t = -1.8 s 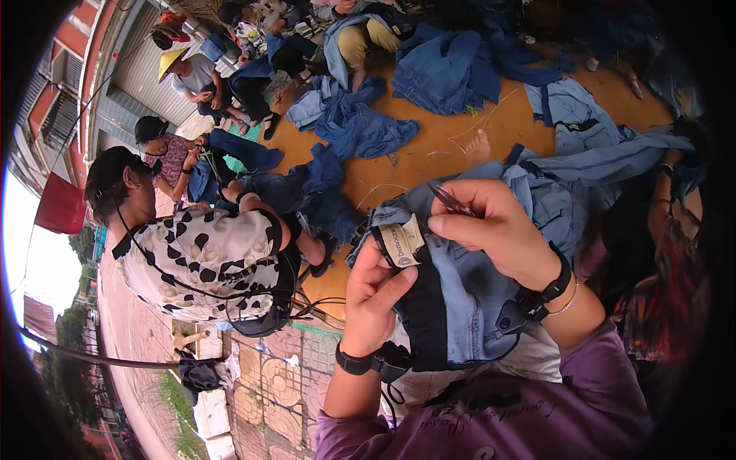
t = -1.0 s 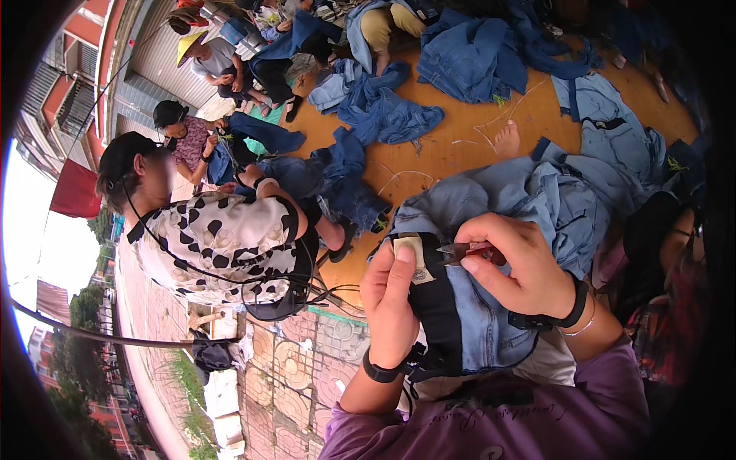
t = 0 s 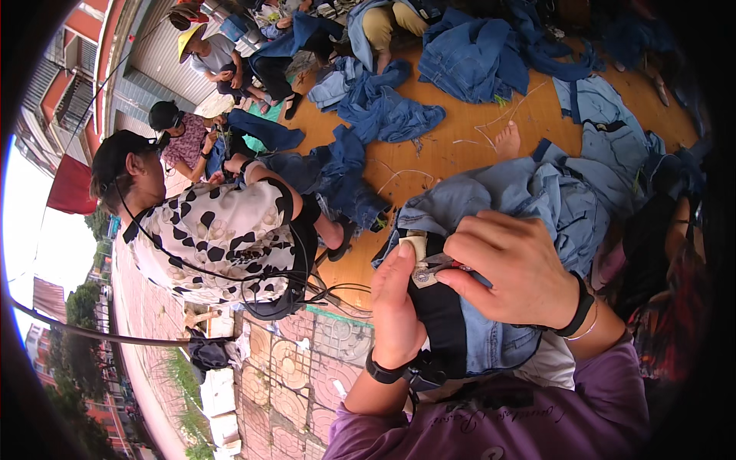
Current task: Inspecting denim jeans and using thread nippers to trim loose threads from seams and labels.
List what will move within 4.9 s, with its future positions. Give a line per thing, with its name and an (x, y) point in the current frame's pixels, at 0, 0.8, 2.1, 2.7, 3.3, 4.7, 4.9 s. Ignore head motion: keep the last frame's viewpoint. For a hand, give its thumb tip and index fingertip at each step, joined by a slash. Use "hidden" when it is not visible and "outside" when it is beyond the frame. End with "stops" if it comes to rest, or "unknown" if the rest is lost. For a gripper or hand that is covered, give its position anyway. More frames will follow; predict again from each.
light blue jeans with black waistband: (477, 320) (484, 211) (485, 301) (486, 285) (486, 285) (487, 295) (488, 296)
red thread nippers: (449, 264) (451, 262) (463, 250) (465, 240) (465, 240) (464, 251) (465, 252)
left hand: (404, 248)/(428, 239) (414, 247)/(435, 243) (402, 268)/(427, 249) (409, 259)/(438, 243) (408, 260)/(436, 248) (412, 263)/(440, 252) (413, 264)/(442, 255)
right hand: (449, 276)/(465, 258) (458, 273)/(471, 262) (457, 258)/(472, 243) (462, 257)/(472, 237) (462, 258)/(469, 240) (460, 264)/(477, 247) (463, 265)/(479, 249)

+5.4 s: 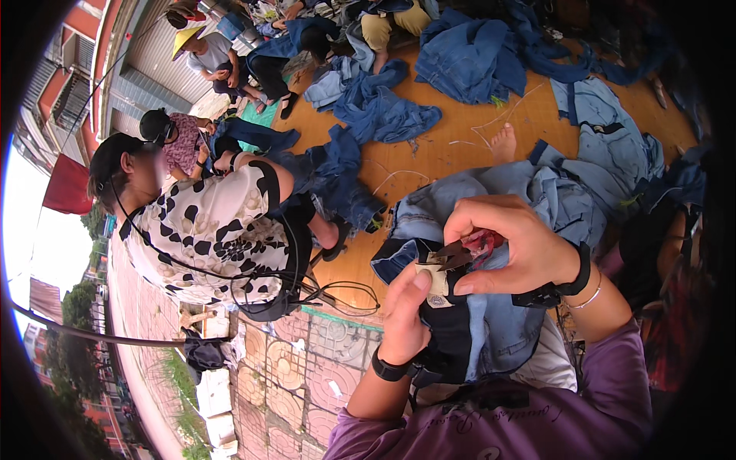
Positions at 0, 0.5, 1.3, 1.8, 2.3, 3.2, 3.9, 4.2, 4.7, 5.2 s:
light blue jeans with black waistband: (489, 305) (497, 295) (497, 306) (491, 301) (486, 299) (487, 287) (500, 309) (501, 308) (497, 349) (502, 340)
red thread nippers: (465, 247) (491, 240) (475, 238) (457, 253) (450, 250) (477, 223) (493, 249) (513, 251) (493, 292) (505, 290)
left hand: (418, 274)/(444, 252) (431, 282)/(450, 254) (442, 292)/(453, 255) (432, 296)/(449, 254) (429, 295)/(445, 255) (428, 298)/(446, 258) (474, 305)/(463, 270) (425, 306)/(446, 259) (447, 305)/(463, 269) (457, 317)/(453, 312)
right hand: (455, 280)/(462, 246) (478, 251)/(480, 240) (469, 252)/(475, 242) (452, 264)/(472, 254) (447, 260)/(471, 251) (466, 228)/(483, 230) (470, 265)/(478, 254) (485, 256)/(491, 250) (483, 297)/(498, 286) (480, 300)/(484, 298)

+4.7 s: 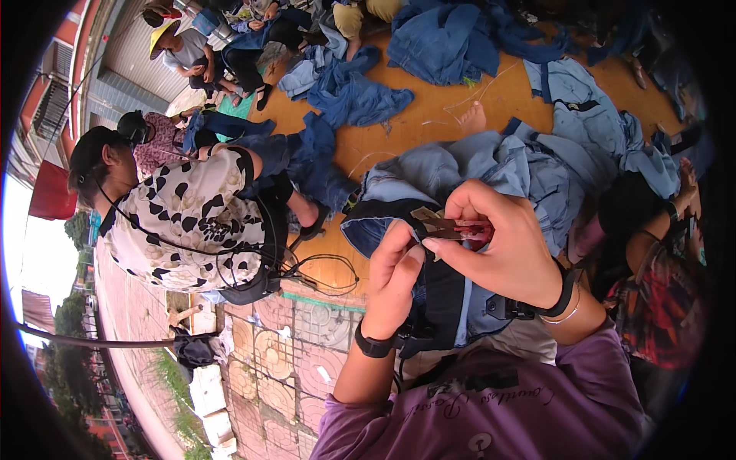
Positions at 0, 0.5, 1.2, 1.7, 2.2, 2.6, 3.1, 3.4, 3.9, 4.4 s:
light blue jeans with black waistband: (471, 293) (476, 285) (475, 296) (471, 296) (472, 270) (479, 248) (480, 229) (479, 228) (464, 189) (457, 198)
red thread nippers: (458, 230) (471, 232) (449, 239) (436, 240) (470, 218) (461, 196) (455, 182) (453, 178) (504, 130) (495, 161)
left hand: (415, 249)/(429, 217) (428, 264)/(424, 260) (429, 253)/(418, 250) (428, 254)/(416, 253) (430, 250)/(421, 245) (438, 229)/(430, 221) (445, 211)/(435, 208) (444, 211)/(435, 208) (414, 231)/(412, 227) (381, 206)/(385, 200)
right hand: (448, 236)/(462, 224) (448, 243)/(452, 242) (445, 250)/(455, 226) (439, 252)/(454, 234) (451, 232)/(461, 217) (449, 206)/(464, 191) (451, 192)/(460, 178) (448, 188)/(460, 177) (493, 131)/(499, 126) (485, 165)/(475, 152)

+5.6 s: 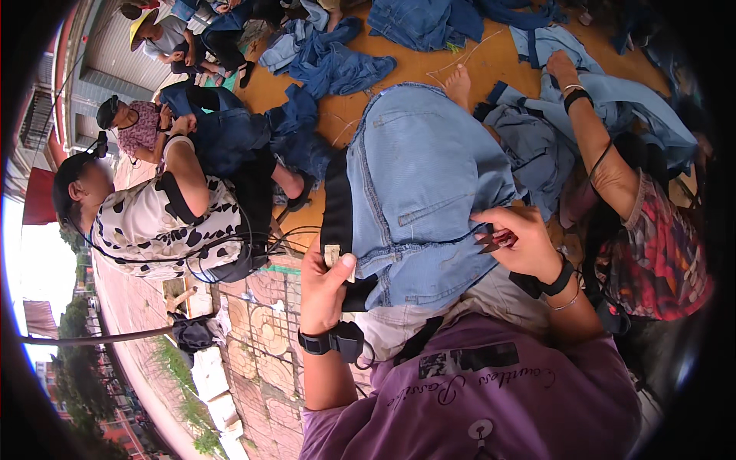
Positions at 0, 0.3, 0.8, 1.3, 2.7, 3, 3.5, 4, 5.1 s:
light blue jeans with black waistband: (420, 201) (416, 197) (413, 205) (454, 177) (470, 153) (478, 158) (467, 160) (474, 164) (459, 177)
red thread nippers: (495, 239) (452, 245) (489, 183) (444, 209) (455, 194) (462, 196) hidden hidden hidden
left hand: (350, 256)/(344, 228) (368, 278)/(346, 246) (360, 288)/(332, 240) (346, 286)/(343, 259) (367, 243)/(362, 236) (369, 253)/(360, 259) (379, 243)/(376, 258) (356, 258)/(342, 279) (346, 272)/(343, 269)
right hand: (492, 235)/(479, 218) (458, 244)/(435, 233) (461, 194)/(466, 196) (432, 217)/(440, 209) (441, 193)/(453, 196) (430, 197)/(444, 202) (416, 187)/(433, 195) (429, 197)/(446, 210) (415, 205)/(420, 214)

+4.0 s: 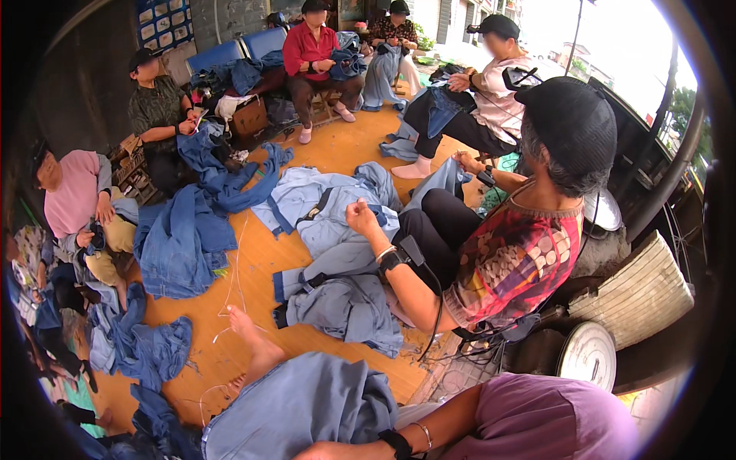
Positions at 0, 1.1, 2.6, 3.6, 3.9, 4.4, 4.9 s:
light blue jeans with black waistband: (299, 405) (301, 412) (297, 423) outside outside outside outside
red thread nippers: hidden hidden outside (320, 435) outside outside outside
right hand: outside outside outside (313, 450)/(316, 438) outside outside outside

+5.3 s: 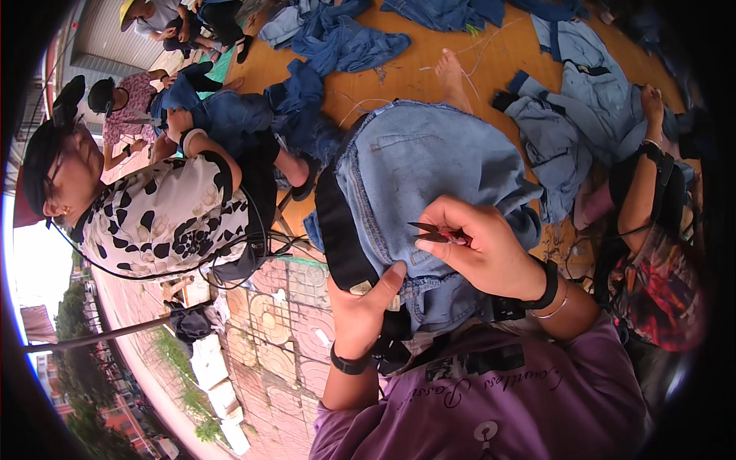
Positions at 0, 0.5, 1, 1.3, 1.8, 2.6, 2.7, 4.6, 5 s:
light blue jeans with black waistband: (414, 198) (412, 212) (416, 214) (414, 216) (421, 230) (434, 178) (435, 177) (412, 231) (409, 234)
red thread nippers: (442, 233) (459, 252) (446, 258) (447, 257) (531, 212) (463, 228) (463, 228) (484, 243) (473, 250)
left hand: (401, 269)/(375, 234) (398, 272)/(362, 231) (402, 277)/(368, 237) (402, 277)/(372, 239) (373, 284)/(334, 248) (290, 269)/(271, 249) (284, 271)/(267, 252) (320, 278)/(309, 252) (315, 278)/(320, 247)
right hand: (423, 246)/(431, 232) (443, 261)/(458, 247) (435, 268)/(456, 255) (434, 265)/(455, 256) (508, 203)/(516, 206) (455, 237)/(466, 228) (454, 236)/(465, 227) (466, 242)/(468, 226) (457, 251)/(457, 236)

